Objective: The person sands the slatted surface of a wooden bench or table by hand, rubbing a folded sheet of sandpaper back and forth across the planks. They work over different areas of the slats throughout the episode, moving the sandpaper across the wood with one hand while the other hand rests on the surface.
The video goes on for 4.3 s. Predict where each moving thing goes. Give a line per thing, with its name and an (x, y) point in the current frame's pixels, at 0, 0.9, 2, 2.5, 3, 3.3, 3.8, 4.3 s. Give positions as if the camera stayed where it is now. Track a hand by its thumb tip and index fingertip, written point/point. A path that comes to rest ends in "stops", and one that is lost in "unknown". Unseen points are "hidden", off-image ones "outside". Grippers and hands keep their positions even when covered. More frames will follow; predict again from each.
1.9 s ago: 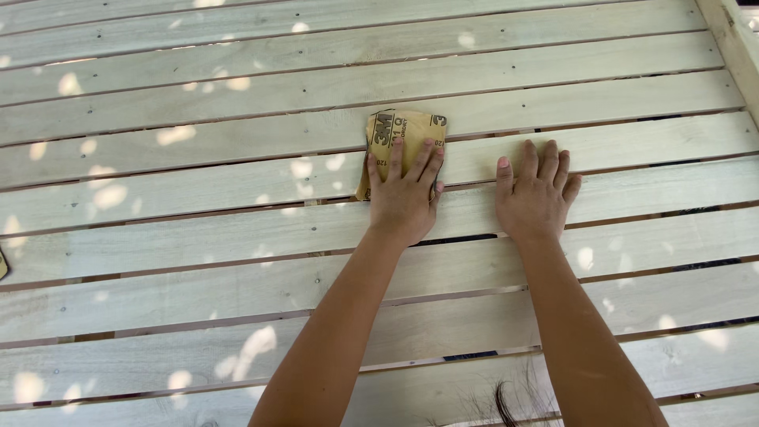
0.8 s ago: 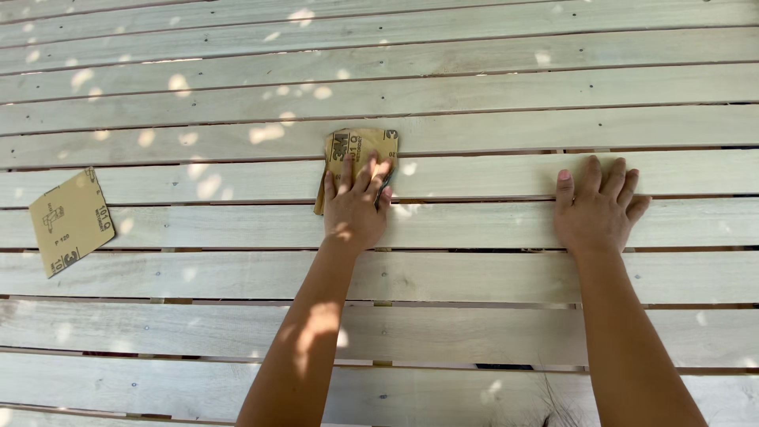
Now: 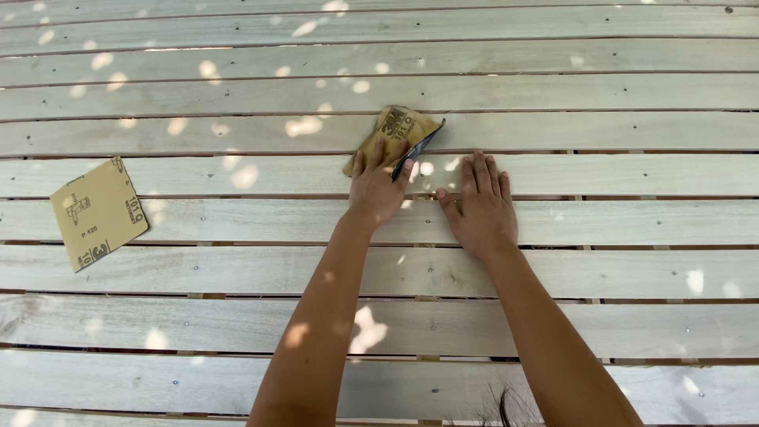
folded tan sandpaper sheet: (395, 144) (406, 202) (412, 134) (427, 117) (447, 201) (456, 102) (484, 143) (537, 230)
left hand: (410, 160)/(405, 152) (335, 212)/(318, 180) (343, 172)/(327, 140) (340, 176)/(324, 144) (398, 178)/(378, 146) (406, 171)/(388, 138) (437, 166)/(425, 132) (475, 164)/(457, 129)
right hand: (436, 189)/(467, 157) (398, 245)/(397, 211) (365, 146)/(381, 109) (381, 124)/(396, 91) (409, 224)/(413, 185) (418, 115)/(426, 81) (448, 163)/(447, 128) (494, 257)/(499, 213)

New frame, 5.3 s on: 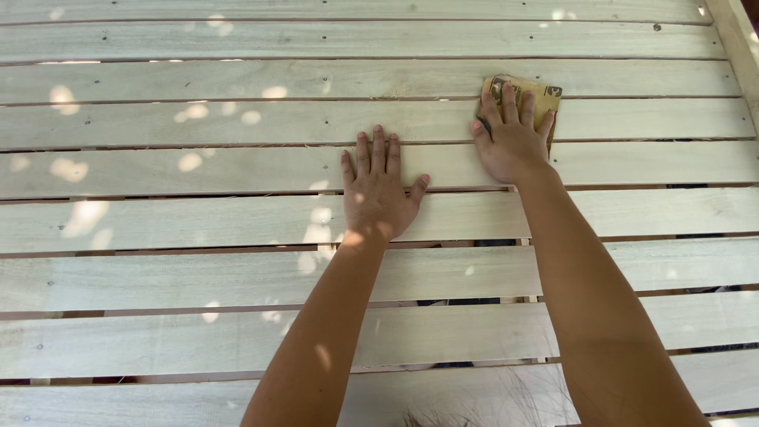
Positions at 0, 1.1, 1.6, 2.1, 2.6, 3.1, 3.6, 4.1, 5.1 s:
folded tan sandpaper sheet: (518, 119) (451, 221) (451, 216) (446, 231) (428, 194) (390, 200) (358, 170) (352, 147) (354, 210)
left hand: (424, 175)/(391, 136) (348, 150)/(327, 116) (353, 154)/(333, 119) (347, 182)/(330, 145) (340, 186)/(328, 151) (289, 197)/(278, 163) (277, 218)/(254, 178) (272, 211)/(258, 173) (262, 215)/(255, 178)
right hand: (471, 124)/(484, 92) (409, 244)/(416, 200) (399, 246)/(426, 185) (407, 254)/(410, 213) (383, 214)/(398, 173) (343, 231)/(352, 187) (301, 192)/(319, 149) (300, 165)/(318, 126) (331, 236)/(343, 221)

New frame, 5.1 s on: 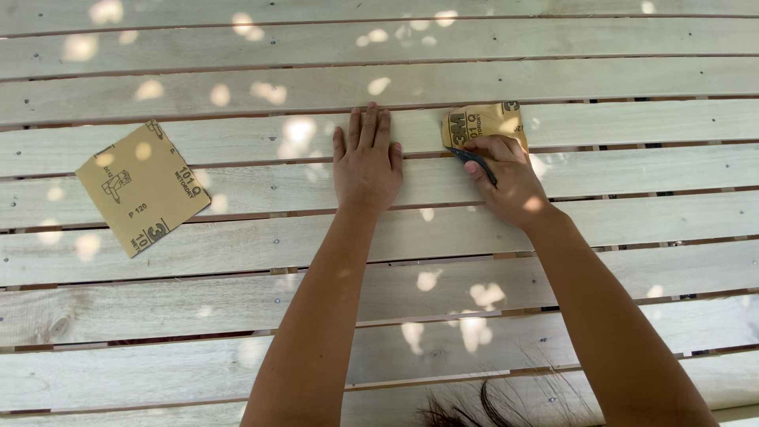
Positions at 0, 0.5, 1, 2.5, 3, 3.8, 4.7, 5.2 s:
folded tan sandpaper sheet: (484, 135) (330, 138) (391, 137) (328, 132) (343, 136) (304, 136) (346, 154) (345, 136)
left hand: (394, 144)/(381, 110) (283, 153)/(261, 125) (281, 151)/(268, 125) (270, 147)/(253, 120) (280, 145)/(261, 120) (270, 145)/(254, 121) (271, 148)/(256, 123) (274, 143)/(260, 118)
right hand: (464, 160)/(465, 150) (320, 177)/(327, 167) (367, 167)/(372, 165) (315, 161)/(323, 156) (326, 163)/(338, 156) (288, 174)/(292, 165) (337, 206)/(332, 180) (305, 174)/(312, 128)

